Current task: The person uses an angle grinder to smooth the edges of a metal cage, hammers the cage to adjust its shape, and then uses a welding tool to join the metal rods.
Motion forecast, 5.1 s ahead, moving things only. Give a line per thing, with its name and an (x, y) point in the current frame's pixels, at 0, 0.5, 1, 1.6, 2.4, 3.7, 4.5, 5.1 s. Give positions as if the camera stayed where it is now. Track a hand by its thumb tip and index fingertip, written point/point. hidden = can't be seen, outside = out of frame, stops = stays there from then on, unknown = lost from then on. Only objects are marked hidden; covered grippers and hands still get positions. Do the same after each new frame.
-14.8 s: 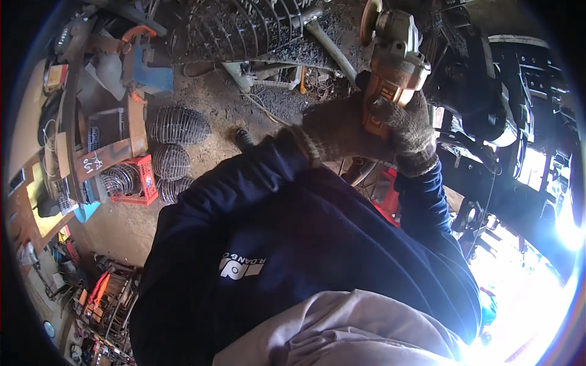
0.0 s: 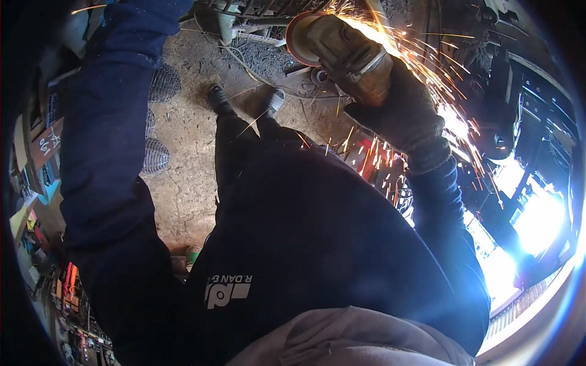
curved metal rod cage: hidden hidden outside outside outside outside (300, 1) (312, 23)
orange angle grinder: (353, 64) (353, 88) (368, 98) (429, 96) (437, 82) (416, 44) (419, 34) (418, 33)
right hand: (352, 107)/(373, 56) (346, 133)/(369, 82) (351, 140)/(372, 94) (415, 94)/(422, 73) (486, 72)/(457, 40) (422, 24)/(424, 21) (415, 28)/(415, 25) (421, 30)/(423, 29)

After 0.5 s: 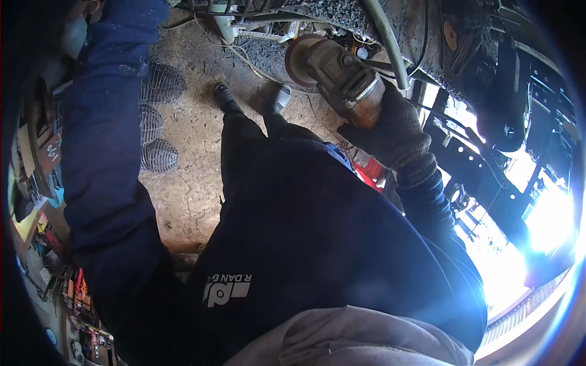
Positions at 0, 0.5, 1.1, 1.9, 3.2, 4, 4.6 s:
curved metal rod cage: hidden outside outside outside outside outside (283, 21)
orange angle grinder: (348, 82) (365, 92) (428, 87) (436, 73) (415, 35) (419, 24) (417, 24)
right hand: (343, 129)/(366, 76) (349, 137)/(370, 88) (411, 86)/(420, 64) (487, 60)/(455, 27) (420, 14)/(423, 11) (413, 18)/(414, 16) (419, 20)/(423, 20)

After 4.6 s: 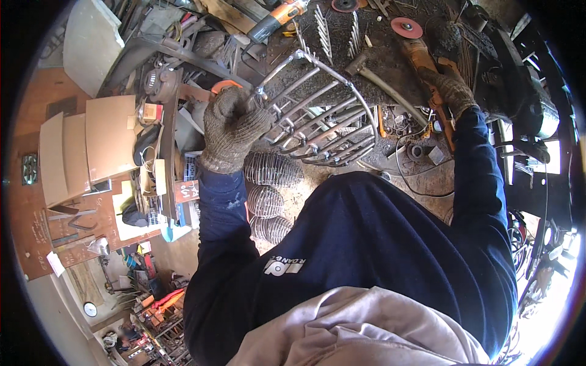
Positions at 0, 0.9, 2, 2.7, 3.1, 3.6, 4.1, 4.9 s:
curved metal rod cage: (316, 112) (314, 116) (316, 123) (294, 126) (278, 123) (260, 129) (300, 128) (257, 120)
metal-handled hammer: (383, 87) (383, 87) (370, 78) (383, 85) (346, 92) (329, 94) (332, 83) (273, 132)
left hand: (267, 112)/(250, 103) (267, 118)/(251, 122) (266, 129)/(250, 135) (257, 142)/(243, 153) (242, 138)/(236, 149) (237, 145)/(233, 141) (274, 158)/(272, 144) (253, 144)/(250, 135)
right hand: (422, 71)/(433, 68) (428, 83)/(440, 72) (375, 91)/(380, 69) (366, 93)/(366, 90) (330, 110)/(331, 92) (314, 107)/(318, 102) (311, 108)/(315, 89) (271, 153)/(272, 127)

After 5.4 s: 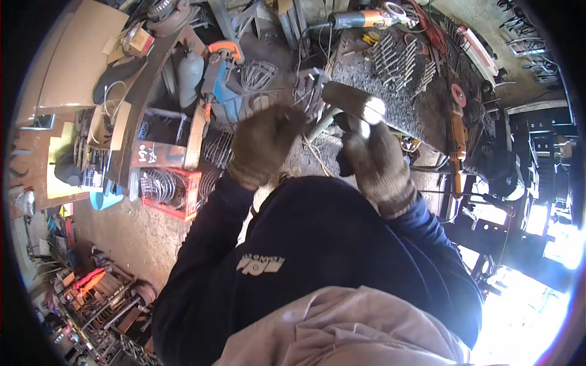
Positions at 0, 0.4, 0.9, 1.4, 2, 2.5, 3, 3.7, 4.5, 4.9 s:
curved metal rod cage: (307, 99) (298, 99) (298, 97) (297, 108) (315, 118) (316, 122) (319, 129) (324, 125) (330, 135) (335, 138)
metal-handled hammer: (359, 121) (371, 109) (373, 116) (377, 109) (396, 126) (394, 122) (397, 119) stops
left hand: (299, 118)/(294, 114) (276, 117)/(276, 107) (282, 113)/(282, 109) (267, 120)/(270, 117) (266, 120)/(274, 118) (277, 128)/(286, 123) (279, 137)/(289, 122) (290, 123)/(298, 119) (305, 143)/(314, 125) (315, 157)/(326, 126)
right hand: (349, 141)/(352, 108) (363, 123)/(357, 103) (347, 139)/(351, 105) (367, 113)/(362, 106) (389, 126)/(386, 114) (384, 132)/(383, 119) (391, 122)/(384, 109) (392, 114)/(387, 105) (391, 115)/(382, 107) (393, 118)/(380, 113)

